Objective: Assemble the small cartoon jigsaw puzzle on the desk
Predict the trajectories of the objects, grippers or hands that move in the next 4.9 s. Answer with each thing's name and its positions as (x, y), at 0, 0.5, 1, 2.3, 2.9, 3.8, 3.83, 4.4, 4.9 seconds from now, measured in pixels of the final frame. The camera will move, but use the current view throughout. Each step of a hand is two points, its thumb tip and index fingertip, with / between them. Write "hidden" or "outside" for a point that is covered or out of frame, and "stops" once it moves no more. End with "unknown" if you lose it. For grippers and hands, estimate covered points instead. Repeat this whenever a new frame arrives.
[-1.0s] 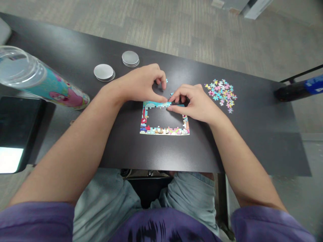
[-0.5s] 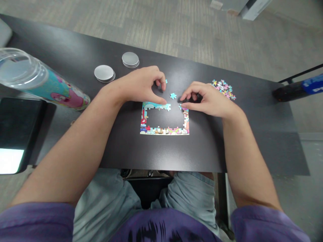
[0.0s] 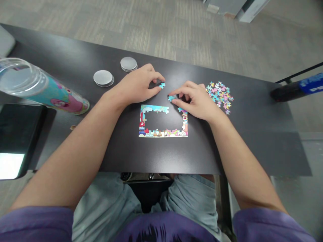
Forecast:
light blue edge piece: (162, 85) (162, 88) (161, 87) (171, 97) (171, 99) (172, 94) (172, 95) (169, 97) (172, 97)
left hand: (159, 88)/(164, 83) (159, 88)/(163, 84) (162, 92)/(160, 87) (167, 100)/(169, 98) (166, 100)/(172, 96) (170, 95)/(173, 94) (170, 95)/(173, 95) (165, 97)/(167, 96) (171, 103)/(171, 98)
right hand: (172, 100)/(169, 97) (173, 105)/(174, 101) (173, 104)/(174, 102) (173, 99)/(175, 92) (173, 100)/(175, 93) (171, 100)/(175, 95) (171, 101)/(174, 95) (174, 103)/(174, 99) (168, 101)/(174, 99)

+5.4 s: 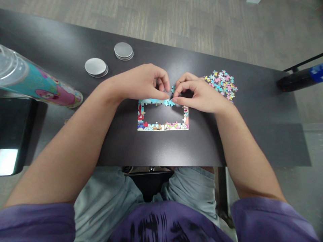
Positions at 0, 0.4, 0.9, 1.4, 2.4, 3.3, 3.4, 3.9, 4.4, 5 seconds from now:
light blue edge piece: (173, 89) (173, 89) (174, 91) (176, 91) (180, 101) (179, 102) (179, 102) (180, 102) (177, 102) (176, 102)
left hand: (166, 101)/(165, 95) (163, 103)/(163, 97) (162, 103)/(163, 97) (161, 103)/(163, 97) (173, 101)/(174, 96) (175, 104)/(173, 101) (175, 106)/(173, 102) (175, 105)/(172, 102) (175, 101)/(172, 100) (172, 101)/(170, 101)
right hand: (169, 104)/(175, 101) (167, 102)/(173, 97) (168, 98)/(172, 93) (172, 96)/(174, 92) (179, 106)/(181, 100) (176, 109)/(181, 103) (176, 110)/(181, 103) (179, 109)/(182, 103) (178, 109)/(181, 102) (175, 105)/(179, 102)

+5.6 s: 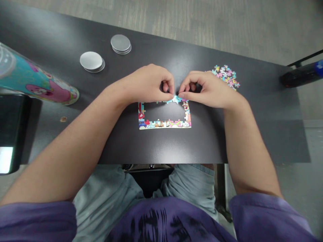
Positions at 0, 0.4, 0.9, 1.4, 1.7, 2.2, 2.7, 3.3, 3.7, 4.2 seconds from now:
pile of loose puzzle pieces: (226, 75) (226, 75) (226, 75) (226, 75) (226, 75) (226, 75) (226, 75) (226, 75) (219, 77) (216, 95)
left hand: (170, 96)/(169, 96) (170, 97)/(169, 96) (171, 98)/(168, 96) (172, 99)/(168, 97) (175, 100)/(169, 97) (167, 93)/(161, 89) (166, 97)/(160, 91) (167, 95)/(161, 90) (173, 90)/(159, 88) (173, 85)/(161, 84)
right hand: (175, 102)/(181, 97) (174, 103)/(182, 97) (180, 105)/(188, 97) (172, 102)/(180, 96) (173, 100)/(181, 97) (175, 99)/(185, 93) (173, 100)/(182, 95) (247, 39)/(234, 45) (202, 86)/(202, 64) (195, 103)/(196, 86)

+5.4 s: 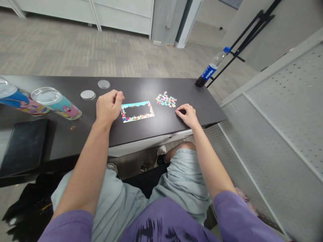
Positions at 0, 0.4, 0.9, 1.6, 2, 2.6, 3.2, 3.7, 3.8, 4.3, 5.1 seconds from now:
lilac patterned puzzle piece: (176, 110) (176, 109) (157, 101) (132, 109) (131, 108) (129, 103) (131, 109) stops
left hand: (121, 94)/(122, 100) (118, 95)/(121, 101) (123, 104)/(123, 105) (128, 112)/(130, 108) (130, 111)/(131, 110) (130, 105)/(129, 107) (125, 112)/(126, 109) (129, 112)/(129, 110) (130, 111)/(130, 110) (130, 112)/(132, 111) (125, 106)/(126, 105)
right hand: (175, 111)/(175, 112) (173, 111)/(175, 111) (156, 102)/(157, 101) (132, 108)/(135, 108) (129, 108)/(133, 106) (124, 106)/(133, 107) (130, 109)/(133, 109) (136, 107)/(133, 107) (136, 106)/(133, 108) (133, 108)/(133, 108) (173, 94)/(175, 93)

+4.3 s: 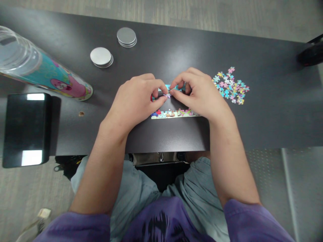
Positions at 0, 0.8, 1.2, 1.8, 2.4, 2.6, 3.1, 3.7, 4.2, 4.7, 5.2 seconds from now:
turquoise patterned puzzle piece: hidden hidden hidden hidden hidden hidden (213, 80) (216, 81) (163, 89) (158, 94) (157, 96)
left hand: (162, 99)/(165, 98) (158, 90)/(159, 87) (161, 93)/(161, 87) (160, 90)/(160, 89) (158, 89)/(158, 87) (158, 87)/(157, 87) (157, 88)/(157, 87) (150, 83)/(151, 85) (146, 90)/(149, 90) (147, 95)/(152, 92) (149, 93)/(153, 91)
right hand: (169, 92)/(168, 93) (249, 75)/(252, 74) (230, 76)/(224, 71) (230, 80)/(235, 79) (229, 79)/(234, 77) (232, 78)/(235, 75) (216, 83)/(211, 79) (216, 85)/(220, 81) (168, 89)/(164, 91) (161, 92)/(158, 94) (157, 93)/(155, 97)

